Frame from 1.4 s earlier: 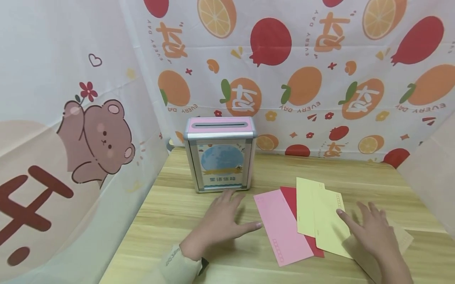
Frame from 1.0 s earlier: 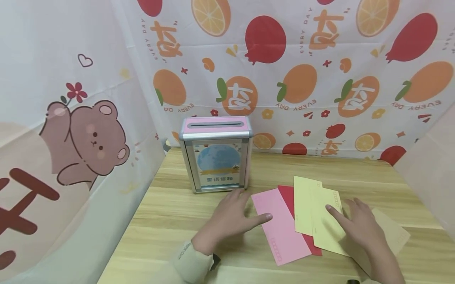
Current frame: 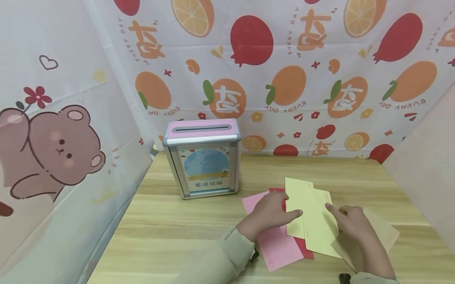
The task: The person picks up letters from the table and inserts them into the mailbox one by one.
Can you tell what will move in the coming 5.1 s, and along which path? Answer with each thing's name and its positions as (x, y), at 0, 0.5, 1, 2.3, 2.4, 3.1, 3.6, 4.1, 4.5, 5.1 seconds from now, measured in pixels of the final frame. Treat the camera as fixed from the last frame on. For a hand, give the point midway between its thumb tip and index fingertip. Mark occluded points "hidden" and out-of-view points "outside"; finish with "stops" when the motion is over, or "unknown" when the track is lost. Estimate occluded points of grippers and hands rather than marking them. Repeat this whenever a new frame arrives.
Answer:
yellow envelope: (321, 222) (321, 222) (320, 222) (320, 220) (321, 218) (297, 186) (274, 158) (255, 137) (235, 111) (209, 87)
left hand: (284, 208) (291, 215) (297, 216) (294, 210) (293, 209) (268, 180) (239, 156) (216, 138) (193, 116) (163, 91)
right hand: (322, 213) (322, 212) (321, 214) (326, 207) (327, 207) (303, 181) (278, 160) (261, 137) (242, 110) (216, 85)

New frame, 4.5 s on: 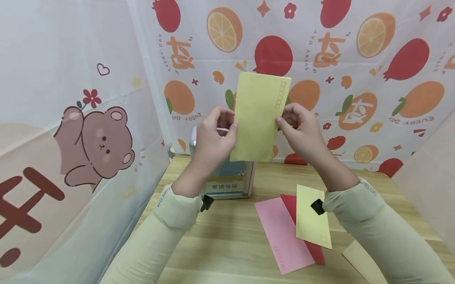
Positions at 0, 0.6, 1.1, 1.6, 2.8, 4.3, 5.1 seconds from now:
yellow envelope: (258, 118) (237, 95) (228, 91) (223, 94) hidden hidden hidden
left hand: (224, 120) (201, 98) (193, 94) (190, 98) (200, 110) (262, 182) (286, 209)
right hand: (266, 117) (245, 95) (238, 91) (233, 93) (244, 103) (310, 175) (322, 209)

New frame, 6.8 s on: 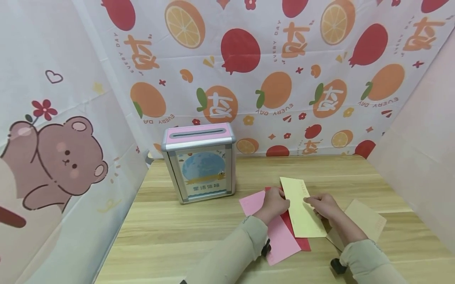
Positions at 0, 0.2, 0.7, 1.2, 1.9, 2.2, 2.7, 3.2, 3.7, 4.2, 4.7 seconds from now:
yellow envelope: (301, 207) (303, 206) (299, 207) (286, 190) (259, 131) (236, 111) (208, 89) (197, 92) hidden hidden hidden
left hand: (275, 203) (276, 201) (272, 199) (262, 182) (230, 130) (206, 111) (176, 93) (165, 96) (164, 103) (179, 122) (211, 165)
right hand: (295, 201) (296, 201) (300, 201) (290, 187) (268, 130) (248, 113) (221, 93) (209, 94) (206, 97) (238, 116) (272, 148)

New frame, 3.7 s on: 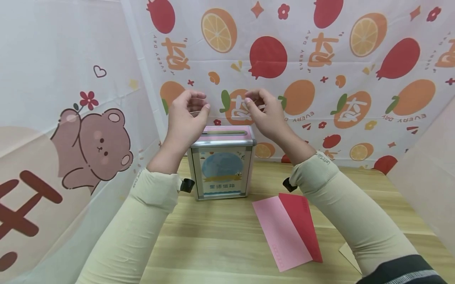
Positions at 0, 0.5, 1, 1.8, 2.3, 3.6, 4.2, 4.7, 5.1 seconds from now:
pink envelope: (281, 233) (281, 233) (281, 233) (281, 233) (281, 233) (290, 228) (291, 229) (291, 225) (288, 219)
left hand: (195, 101) (207, 121) (232, 164) (236, 212) (243, 223) (257, 224) (254, 223) (255, 222) (250, 209)
right hand: (234, 99) (261, 119) (291, 153) (298, 197) (285, 209) (279, 215) (280, 214) (282, 211) (281, 207)

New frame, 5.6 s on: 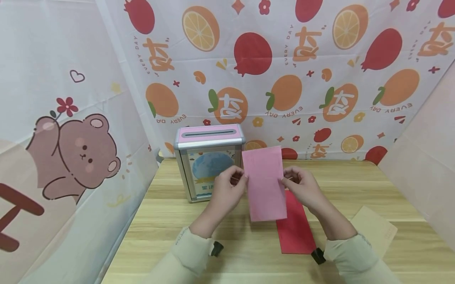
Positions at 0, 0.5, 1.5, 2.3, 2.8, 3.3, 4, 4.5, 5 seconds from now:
pink envelope: (265, 184) (249, 147) (222, 91) hidden hidden hidden hidden hidden hidden
left hand: (236, 177) (217, 143) (187, 87) (182, 102) (206, 136) (224, 168) (256, 206) (264, 209) (266, 204)
right hand: (268, 178) (254, 144) (227, 91) (224, 100) (246, 126) (277, 160) (291, 197) (293, 206) (290, 205)

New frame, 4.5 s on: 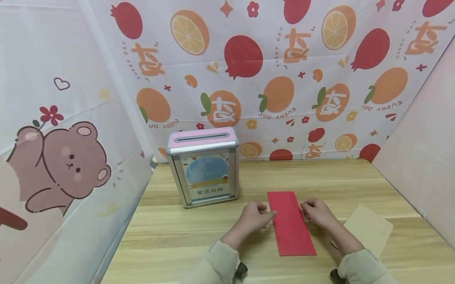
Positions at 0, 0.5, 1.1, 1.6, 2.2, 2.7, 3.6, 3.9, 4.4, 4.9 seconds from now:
red envelope: (290, 222) (289, 221) (286, 219) (286, 218) (274, 212) (259, 175) (212, 98) (202, 98) (202, 97) (202, 127)
left hand: (260, 212) (262, 207) (258, 204) (259, 213) (247, 202) (232, 168) (177, 96) (167, 97) (166, 97) (164, 101)
right hand: (289, 207) (286, 206) (285, 205) (284, 202) (275, 195) (263, 165) (222, 98) (210, 96) (210, 96) (213, 100)

